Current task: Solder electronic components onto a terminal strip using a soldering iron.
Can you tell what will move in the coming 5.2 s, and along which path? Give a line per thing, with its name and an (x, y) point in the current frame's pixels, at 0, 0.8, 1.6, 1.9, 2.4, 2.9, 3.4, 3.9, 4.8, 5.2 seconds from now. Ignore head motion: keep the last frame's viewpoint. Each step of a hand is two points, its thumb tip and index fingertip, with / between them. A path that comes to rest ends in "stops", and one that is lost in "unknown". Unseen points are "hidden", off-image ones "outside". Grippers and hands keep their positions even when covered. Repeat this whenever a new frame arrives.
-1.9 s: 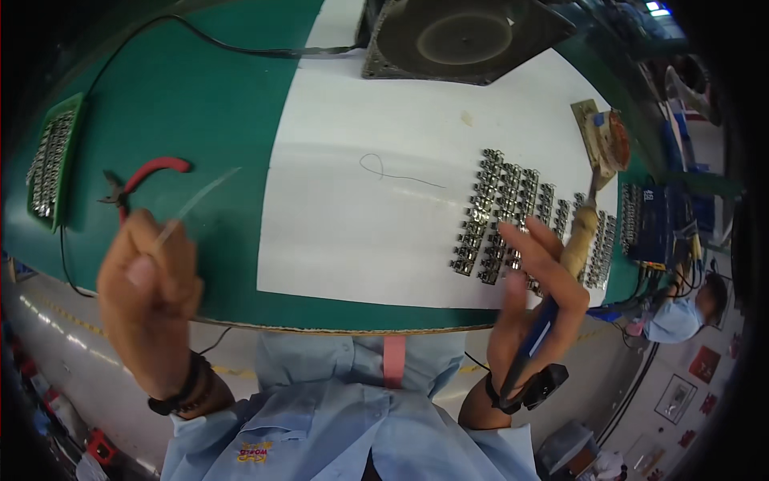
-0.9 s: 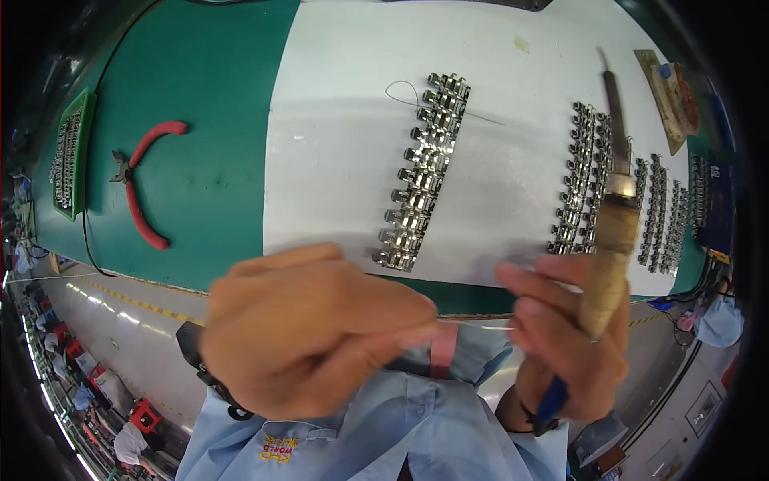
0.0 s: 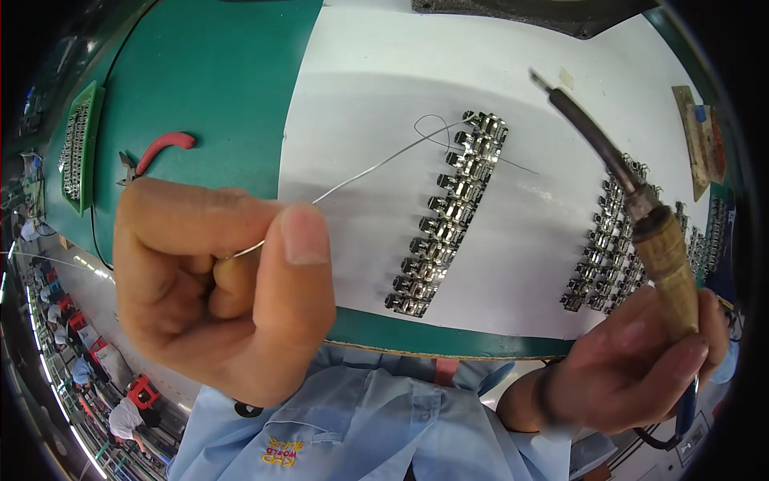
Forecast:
soldering iron with blue handle: (664, 255) (603, 251) (572, 220) (578, 221) (569, 227) (571, 226) (573, 226) (575, 228) stops
long solder wire: (315, 203) (301, 66) (507, 55) (506, 57) (514, 69) (503, 75) (480, 86) (452, 112) (425, 114) (418, 124)
metal terminal strip: (451, 213) (448, 238) (459, 219) (464, 218) (457, 224) (453, 229) (453, 233) (450, 229) stops
left hand: (287, 211)/(262, 247) (419, 87)/(385, 128) (513, 133)/(474, 157) (498, 135)/(469, 155) (511, 119)/(457, 152) (518, 130)/(474, 164) (486, 161)/(451, 183) (487, 192)/(439, 209) (467, 209)/(419, 228) (454, 214)/(414, 232)
right hand: (668, 369)/(715, 306) (444, 288)/(514, 301) (443, 286)/(505, 291) (446, 289)/(511, 292) (439, 288)/(504, 290) (436, 290)/(501, 296) (439, 288)/(504, 295) stops

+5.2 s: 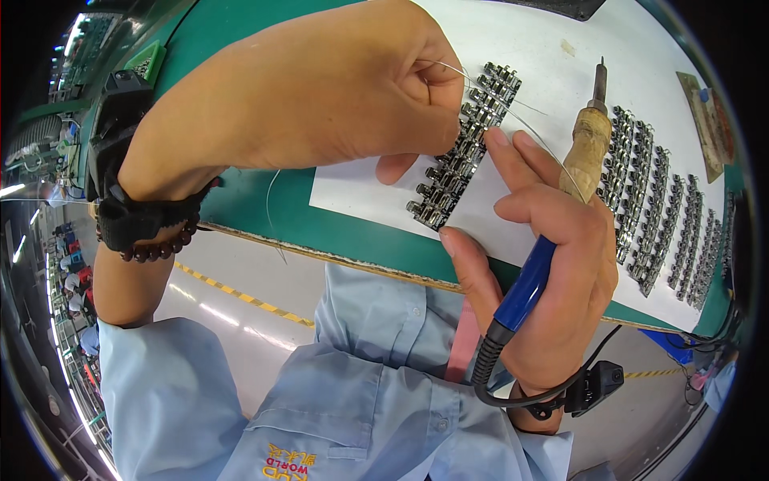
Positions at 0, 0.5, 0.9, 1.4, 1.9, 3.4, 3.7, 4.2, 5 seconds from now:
soldering iron with blue handle: (585, 159) (588, 157) (587, 155) (587, 155) (588, 156) (586, 162) (585, 173) (720, 225) (644, 202)
long solder wire: (442, 64) (432, 81) (435, 93) (417, 115) (414, 128) (384, 161) (348, 154) (354, 118) (371, 166)
left hand: (475, 138)/(440, 151) (464, 148)/(435, 158) (461, 162)/(439, 167) (435, 173)/(414, 174) (416, 178)/(396, 184) (428, 207)/(388, 156) (326, 154)/(325, 167) (338, 121)/(333, 116) (370, 167)/(318, 176)
right hand: (467, 223)/(525, 207) (469, 224)/(527, 207) (469, 224)/(526, 205) (468, 221)/(524, 201) (465, 226)/(520, 203) (467, 227)/(521, 216) (460, 235)/(518, 214) (674, 384)/(708, 269) (702, 291)/(695, 215)

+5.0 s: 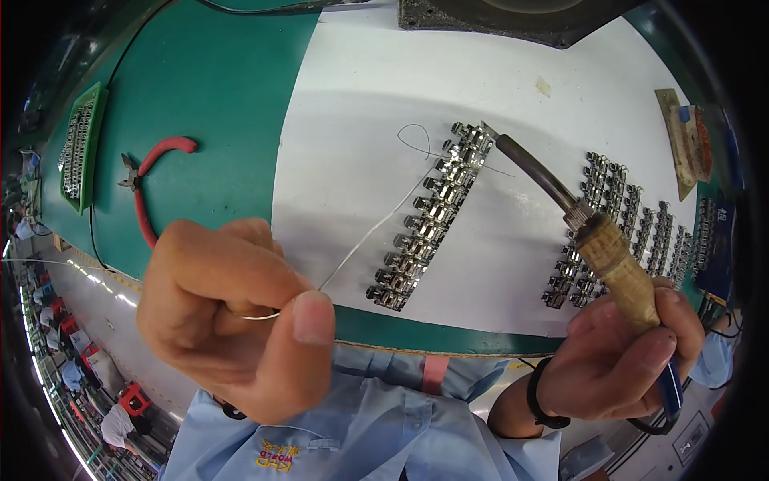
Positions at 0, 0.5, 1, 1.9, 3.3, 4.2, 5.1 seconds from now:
soldering iron with blue handle: (613, 262) (600, 254) (612, 259) (672, 278) (580, 281) (612, 306) (560, 309)
long solder wire: (322, 287) (326, 282) (331, 246) (308, 290) (337, 256) (312, 274) (336, 263)
left hand: (321, 300)/(270, 295) (329, 289)/(272, 289) (315, 260)/(277, 262) (307, 295)/(275, 285) (316, 263)/(294, 262) (307, 279)/(273, 276) (325, 268)/(292, 270)
right hand: (662, 355)/(666, 274) (646, 338)/(651, 264) (666, 347)/(664, 269) (676, 398)/(698, 313) (610, 371)/(640, 300) (625, 402)/(652, 330) (596, 393)/(615, 331)

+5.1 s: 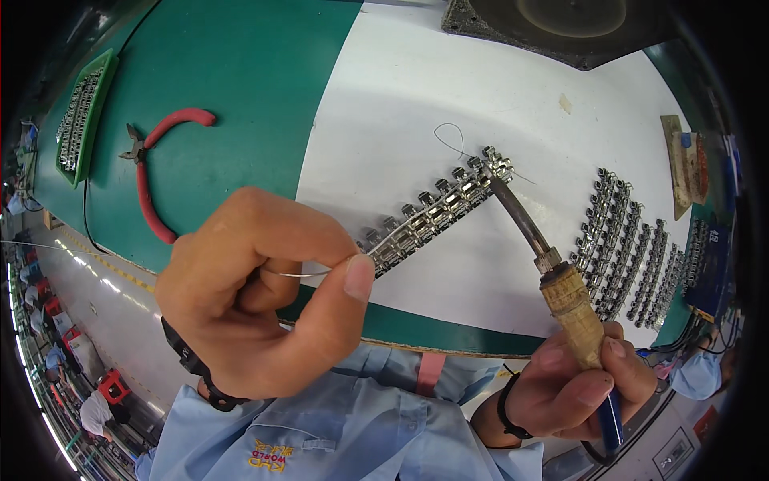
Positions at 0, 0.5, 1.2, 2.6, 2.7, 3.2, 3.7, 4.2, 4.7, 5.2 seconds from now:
soldering iron with blue handle: (571, 310) (585, 334) (583, 310) (560, 326) (559, 325) (553, 325) (589, 327) (572, 312) (585, 330) (552, 339)
long solder wire: (367, 254) (362, 252) (377, 253) (377, 249) (378, 248) (375, 245) (380, 250) (385, 243) (371, 246) (384, 248)
left hand: (355, 259)/(319, 258) (353, 262)/(317, 257) (360, 264)/(330, 257) (361, 257)/(328, 260) (362, 256)/(331, 260) (356, 254)/(334, 256) (363, 262)/(337, 262) (368, 256)/(342, 257) (353, 259)/(327, 259) (365, 262)/(341, 264)
right hand: (605, 387)/(618, 333) (605, 405)/(626, 353) (623, 379)/(622, 336) (597, 400)/(618, 352) (595, 401)/(614, 351) (588, 397)/(606, 352) (624, 397)/(632, 353) (617, 384)/(618, 343) (621, 402)/(626, 356) (585, 416)/(606, 367)

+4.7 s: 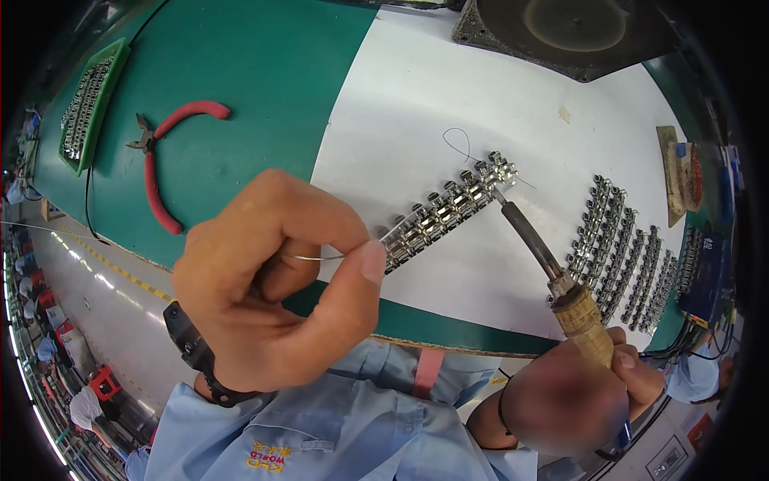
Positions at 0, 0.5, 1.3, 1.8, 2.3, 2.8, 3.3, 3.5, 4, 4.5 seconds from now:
soldering iron with blue handle: (582, 327) (551, 334) (565, 344) (562, 324) (555, 318) (550, 345) (541, 335) (535, 337) (554, 354) (541, 334)
long solder wire: (382, 240) (394, 243) (384, 236) (396, 237) (402, 230) (395, 242) (401, 234) (405, 228) (400, 233) (405, 231)
left hand: (365, 252)/(339, 251) (375, 256)/(352, 257) (364, 248)/(341, 253) (372, 251)/(358, 251) (374, 250)/(361, 247) (369, 260)/(358, 255) (376, 259)/(372, 249) (381, 252)/(375, 247) (377, 254)/(366, 248) (382, 252)/(377, 245)
right hand: (619, 396)/(622, 352) (585, 408)/(603, 362) (595, 411)/(609, 365) (606, 385)/(607, 356) (604, 384)/(602, 357) (588, 410)/(602, 371) (576, 408)/(595, 363) (566, 413)/(590, 367) (579, 417)/(600, 382) (577, 403)/(594, 366)

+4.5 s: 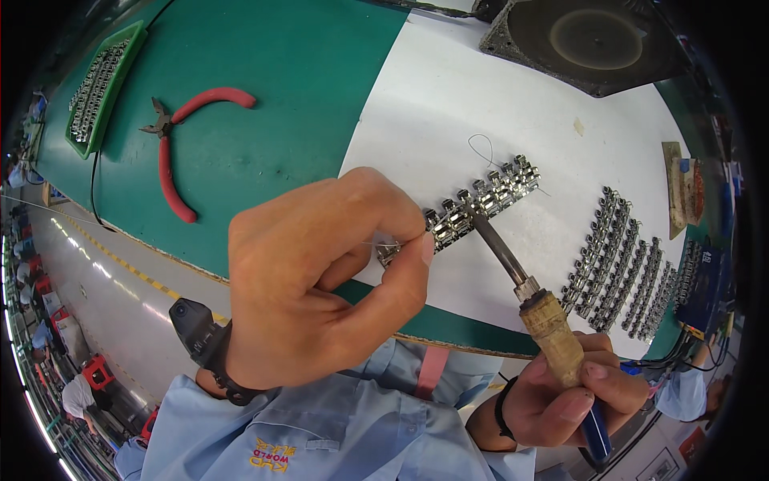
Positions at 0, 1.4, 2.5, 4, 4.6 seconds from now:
soldering iron with blue handle: (552, 334) (540, 342) (548, 353) (551, 326) (549, 332)
long solder wire: (430, 231) (417, 231) (406, 230) (415, 227) (360, 236)
left hand: (405, 250)/(402, 243) (389, 245)/(383, 246) (384, 242)/(372, 240) (384, 243)/(378, 240) (347, 251)/(329, 243)
right hand: (586, 399)/(600, 366) (560, 417)/(587, 373) (577, 425)/(595, 379) (593, 388)/(597, 355) (586, 405)/(606, 360)

